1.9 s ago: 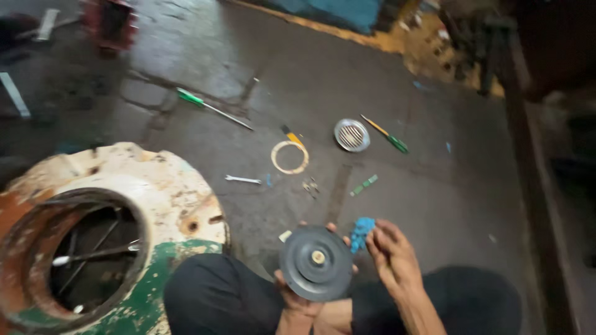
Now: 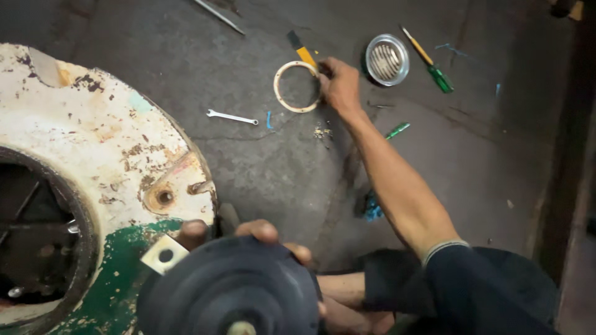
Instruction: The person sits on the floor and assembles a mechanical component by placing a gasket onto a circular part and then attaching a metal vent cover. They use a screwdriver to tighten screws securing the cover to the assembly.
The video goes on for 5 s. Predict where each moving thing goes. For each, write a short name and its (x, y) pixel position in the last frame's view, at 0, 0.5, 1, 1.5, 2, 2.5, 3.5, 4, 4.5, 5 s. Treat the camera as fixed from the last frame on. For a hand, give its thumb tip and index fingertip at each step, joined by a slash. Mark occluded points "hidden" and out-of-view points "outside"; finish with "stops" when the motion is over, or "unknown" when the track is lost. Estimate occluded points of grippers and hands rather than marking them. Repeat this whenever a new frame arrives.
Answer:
round black horn body: hidden hidden (236, 329) outside (260, 296) (279, 251) (283, 245) (284, 244) (279, 259) (285, 252)
cream gasket ring: (298, 87) (270, 92) (500, 253) hidden hidden outside outside hidden hidden hidden
right hand: (320, 77)/(320, 65) (307, 69)/(309, 57) (427, 117)/(447, 89) (288, 273)/(280, 258) (276, 278)/(263, 266) outside (175, 334)/(149, 299) (197, 321)/(179, 295) outside/(180, 312) outside/(183, 307)

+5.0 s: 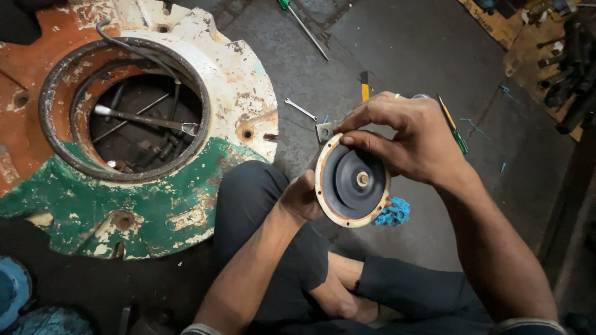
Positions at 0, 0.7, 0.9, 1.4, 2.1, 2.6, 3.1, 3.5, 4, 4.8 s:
round black horn body: (354, 179) (353, 178) (350, 175) (339, 180) (337, 168) (342, 169) stops
cream gasket ring: (353, 179) (352, 178) (349, 175) (344, 173) stops
left hand: (308, 175)/(349, 161) (313, 179)/(361, 136) (307, 169)/(360, 137) (295, 169)/(351, 142) (287, 164)/(341, 125) (290, 173)/(346, 112) (292, 178)/(346, 111) (290, 179)/(347, 111) (288, 171)/(349, 111) (294, 172)/(343, 116)
right hand: (344, 144)/(344, 129) (344, 157)/(342, 120) (354, 225)/(337, 128) (340, 249)/(316, 140) (352, 271)/(327, 155) (334, 277)/(330, 191) (319, 272)/(315, 196) (320, 269)/(315, 194) (319, 261)/(315, 193) (394, 209)/(403, 158)

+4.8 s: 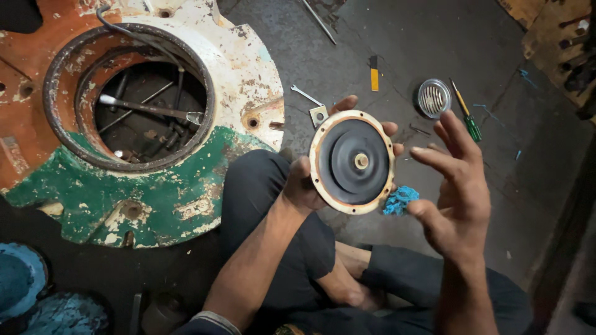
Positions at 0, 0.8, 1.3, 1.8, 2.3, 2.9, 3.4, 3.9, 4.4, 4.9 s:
round black horn body: (352, 162) (368, 155) (377, 171) (392, 211) (398, 225) (393, 226) (394, 225) (402, 231) (409, 242) (379, 231)
cream gasket ring: (352, 162) (367, 155) (378, 171) (397, 215) (405, 231) (401, 233) (401, 233) (409, 236) (411, 243) (379, 231)
left hand: (300, 165)/(353, 105) (325, 152)/(371, 96) (347, 173)/(381, 110) (387, 214)/(410, 166) (396, 240)/(423, 204) (397, 239)/(407, 180) (396, 242)/(409, 177) (403, 240)/(417, 182) (407, 224)/(423, 201) (361, 201)/(375, 203)
right hand: (406, 206)/(418, 151) (378, 148)/(380, 144) (378, 140)/(387, 132) (396, 168)/(399, 150) (406, 194)/(414, 185) (415, 199)/(419, 184) (415, 208)/(419, 193) (419, 203)/(425, 193) (416, 217)/(426, 203) (388, 209)/(393, 199)

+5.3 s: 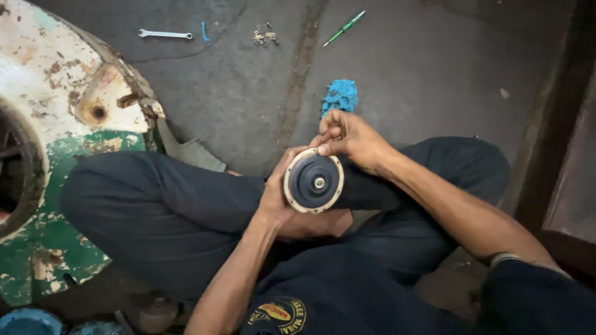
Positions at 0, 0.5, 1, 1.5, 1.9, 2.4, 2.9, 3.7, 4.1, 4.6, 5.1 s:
round black horn body: (314, 181) (313, 183) (311, 181) (310, 180) (311, 180) (311, 178) (317, 174) (318, 168) (316, 168) (317, 169) (318, 173)
cream gasket ring: (314, 181) (313, 183) (311, 181) (310, 180) (311, 180) (311, 178) (317, 174) (318, 168) (316, 168) (317, 169) (318, 173)
left hand: (288, 153)/(308, 150) (292, 155)/(309, 152) (283, 147)/(305, 148) (287, 150)/(300, 151) (289, 151)/(299, 152) (281, 145)/(301, 150) (283, 144)/(303, 147) (277, 143)/(305, 142) (275, 145)/(303, 143) (281, 146)/(305, 142) (281, 143)/(312, 143)
right hand: (319, 149)/(321, 131) (319, 154)/(320, 136) (313, 152)/(314, 125) (310, 152)/(312, 103) (311, 152)/(306, 115) (308, 150)/(303, 133) (316, 146)/(310, 126) (342, 142)/(338, 134) (343, 143)/(339, 135) (343, 144)/(340, 135) (342, 149)/(341, 142)

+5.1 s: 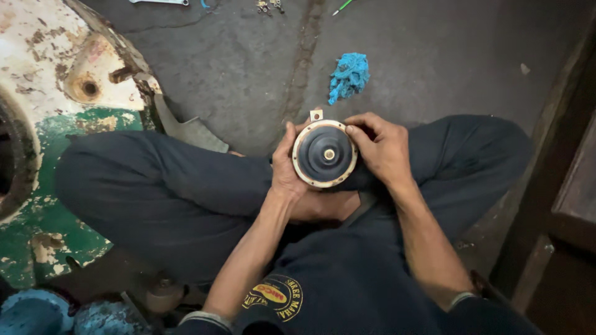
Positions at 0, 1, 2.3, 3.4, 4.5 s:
round black horn body: (325, 154) (330, 153) (332, 152) (334, 154) (304, 110)
cream gasket ring: (325, 154) (330, 153) (332, 152) (334, 154) (304, 110)
left hand: (286, 122)/(319, 122) (294, 125)/(323, 124) (320, 159)/(316, 120) (344, 180)/(325, 127) (329, 163)/(280, 57)
right hand: (350, 128)/(349, 120) (348, 129)/(349, 119) (352, 129)/(352, 122) (351, 131)/(351, 128) (361, 68)/(356, 52)

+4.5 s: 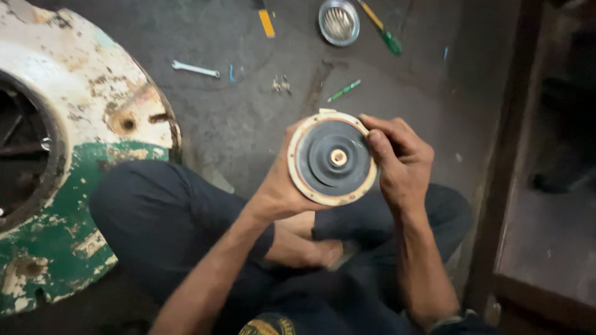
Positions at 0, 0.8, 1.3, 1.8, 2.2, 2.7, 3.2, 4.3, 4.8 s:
round black horn body: (333, 158) (247, 108) (221, 93) (212, 108) (218, 120) (231, 133) (232, 133) (235, 132) (243, 128)
cream gasket ring: (333, 158) (246, 108) (221, 93) (212, 108) (218, 120) (230, 133) (232, 133) (235, 132) (243, 128)
chrome vent cover: (339, 22) (346, 13) (339, 78) (297, 160) hidden hidden hidden (268, 187) (268, 187)
left hand: (348, 201)/(322, 117) (272, 147)/(201, 71) (257, 159)/(179, 82) (256, 158)/(172, 96) (261, 168)/(168, 95) (268, 176)/(182, 102) (269, 172)/(181, 102) (278, 162)/(186, 94) (281, 168)/(200, 103)
right hand: (373, 134)/(367, 122) (338, 43)/(344, 30) (361, 81)/(360, 68) (302, 141)/(301, 130) (292, 167)/(286, 150) (277, 156)/(273, 139) (305, 152)/(308, 136) (288, 155)/(310, 106) (284, 174)/(322, 110)

